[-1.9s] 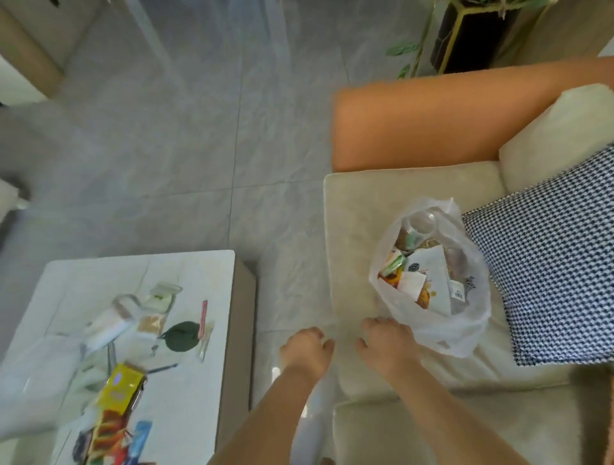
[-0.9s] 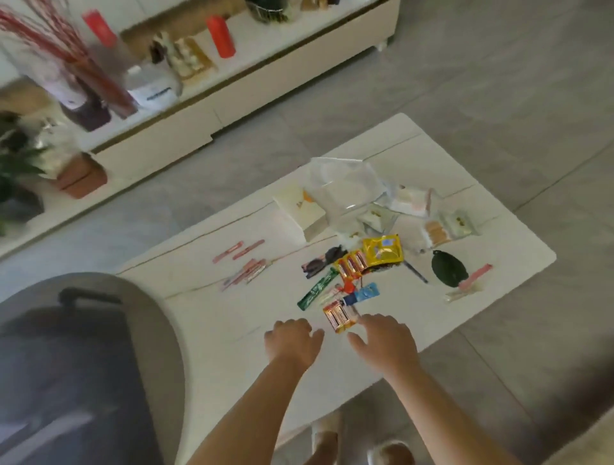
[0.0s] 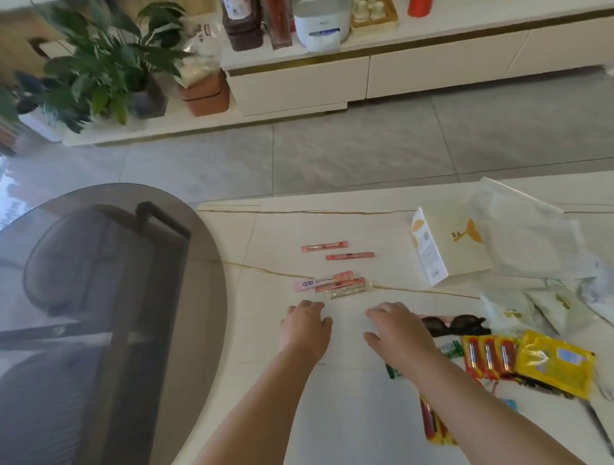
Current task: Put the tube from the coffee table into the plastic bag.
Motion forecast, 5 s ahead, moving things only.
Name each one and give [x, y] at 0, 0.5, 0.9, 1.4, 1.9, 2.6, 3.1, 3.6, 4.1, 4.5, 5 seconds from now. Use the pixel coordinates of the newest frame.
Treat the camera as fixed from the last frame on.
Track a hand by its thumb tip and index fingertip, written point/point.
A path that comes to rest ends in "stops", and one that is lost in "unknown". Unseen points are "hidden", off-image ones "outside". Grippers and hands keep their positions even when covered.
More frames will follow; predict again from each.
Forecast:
bunch of pink stick packets: [322, 279] [327, 279] [325, 268] [325, 248] [331, 246] [333, 282] [443, 342] hidden hidden hidden hidden
bunch of pink and white stick packets: [344, 287] [338, 291] [338, 299] [336, 306] [349, 256] [368, 294] [496, 402] hidden hidden hidden hidden
left hand: [326, 312]/[321, 298] [313, 282]/[316, 275] [308, 278]/[313, 267] [310, 255]/[310, 244] [319, 250]/[319, 243] [328, 297]/[321, 296] [447, 362]/[439, 376] unknown
right hand: [363, 325]/[363, 304] [347, 294]/[339, 278] [339, 293]/[338, 287] [332, 295]/[349, 289] [357, 262]/[349, 246] [367, 303]/[371, 303] [469, 397]/[467, 379] unknown

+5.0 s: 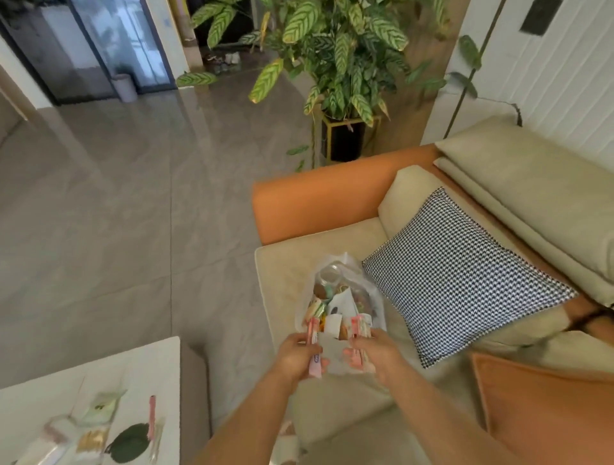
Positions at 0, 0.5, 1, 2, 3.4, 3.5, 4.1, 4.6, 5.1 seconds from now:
bunch of pink stick packets: [314, 347] [319, 312] [330, 320] stops
bunch of pink and white stick packets: [361, 340] [349, 312] [339, 325] stops
blue tube: outside outside outside outside outside outside outside outside [174, 446]
left hand: [320, 351]/[316, 340] [319, 307]/[324, 302] [328, 312]/[328, 303] outside outside outside outside outside outside
right hand: [349, 348]/[345, 339] [336, 305]/[345, 299] [340, 319]/[344, 313] outside outside outside outside outside [155, 462]/[156, 454]

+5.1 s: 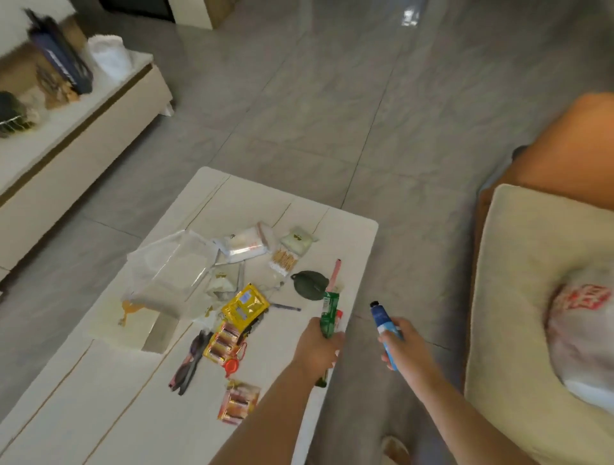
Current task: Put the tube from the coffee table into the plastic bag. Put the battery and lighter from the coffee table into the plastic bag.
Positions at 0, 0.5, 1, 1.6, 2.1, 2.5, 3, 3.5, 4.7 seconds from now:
green stick packet: [327, 331] [545, 301] outside outside stops
blue tube: [386, 328] [596, 323] outside outside stops
red and yellow battery pack: [238, 404] [238, 404] [238, 404] [238, 404] [238, 404] [238, 404] [238, 404] [241, 393] [243, 388]
keychain with red round piece: [231, 364] [231, 364] [231, 364] [231, 364] [231, 364] [231, 364] [231, 364] [231, 364] [258, 333]
left hand: [341, 332]/[333, 325] [563, 296]/[571, 302] outside outside [565, 300]/[547, 290] [380, 324]/[373, 319] [239, 390]/[241, 389] [240, 397]/[226, 388] [243, 392]/[218, 381]
right hand: [382, 332]/[380, 325] [605, 325]/[605, 334] outside outside [596, 298]/[592, 286] [409, 329]/[408, 315] [275, 366]/[279, 350] [237, 352]/[231, 337] [252, 336]/[251, 327]

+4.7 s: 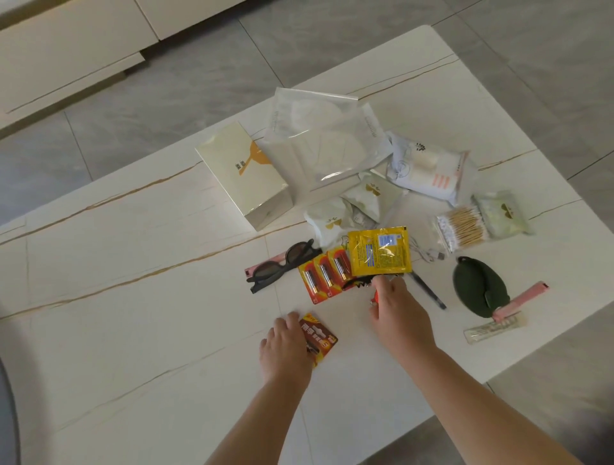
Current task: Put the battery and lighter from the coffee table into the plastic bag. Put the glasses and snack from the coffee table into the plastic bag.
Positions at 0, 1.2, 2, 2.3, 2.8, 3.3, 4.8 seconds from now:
red and yellow battery pack: [316, 338] [466, 389] hidden hidden hidden hidden hidden
keychain with red round piece: [375, 297] [562, 453] outside outside outside stops
black sunglasses: [284, 265] [284, 265] hidden hidden hidden hidden [295, 257]
left hand: [315, 346]/[295, 310] [458, 391]/[462, 375] unknown
right hand: [371, 299]/[375, 286] [592, 446]/[590, 451] unknown

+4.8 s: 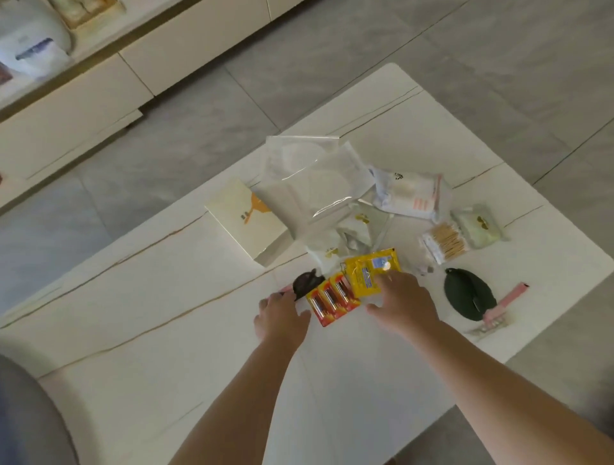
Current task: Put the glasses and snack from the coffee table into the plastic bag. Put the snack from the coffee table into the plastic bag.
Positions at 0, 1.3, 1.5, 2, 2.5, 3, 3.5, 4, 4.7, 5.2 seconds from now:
black sunglasses: [301, 287] [350, 273] [420, 286] outside outside outside outside outside stops
yellow snack packet: [372, 272] [438, 309] [508, 336] outside outside outside outside outside stops
left hand: [306, 304]/[293, 289] [346, 283]/[341, 272] [433, 311]/[421, 290] outside unknown
right hand: [366, 299]/[375, 276] [462, 298]/[465, 303] [580, 341]/[577, 344] unknown

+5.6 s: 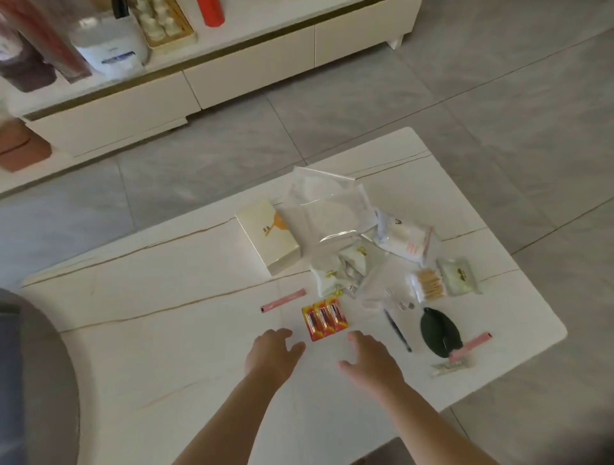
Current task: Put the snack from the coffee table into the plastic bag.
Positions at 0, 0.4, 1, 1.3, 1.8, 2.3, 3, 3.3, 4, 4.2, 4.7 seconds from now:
red and yellow battery pack: [324, 318] [319, 320] [324, 325] [335, 327] [409, 380] outside outside outside outside stops
single pink stick packet: [283, 300] [292, 295] [297, 303] [305, 310] [351, 346] outside hidden outside outside outside hidden
left hand: [303, 338]/[291, 328] [292, 299]/[294, 283] [292, 303]/[288, 305] [302, 313]/[300, 312] [348, 340]/[348, 348] outside unknown
right hand: [337, 356]/[347, 332] [319, 325]/[316, 299] [326, 338]/[333, 316] [335, 321]/[343, 308] [410, 387]/[431, 365] outside unknown

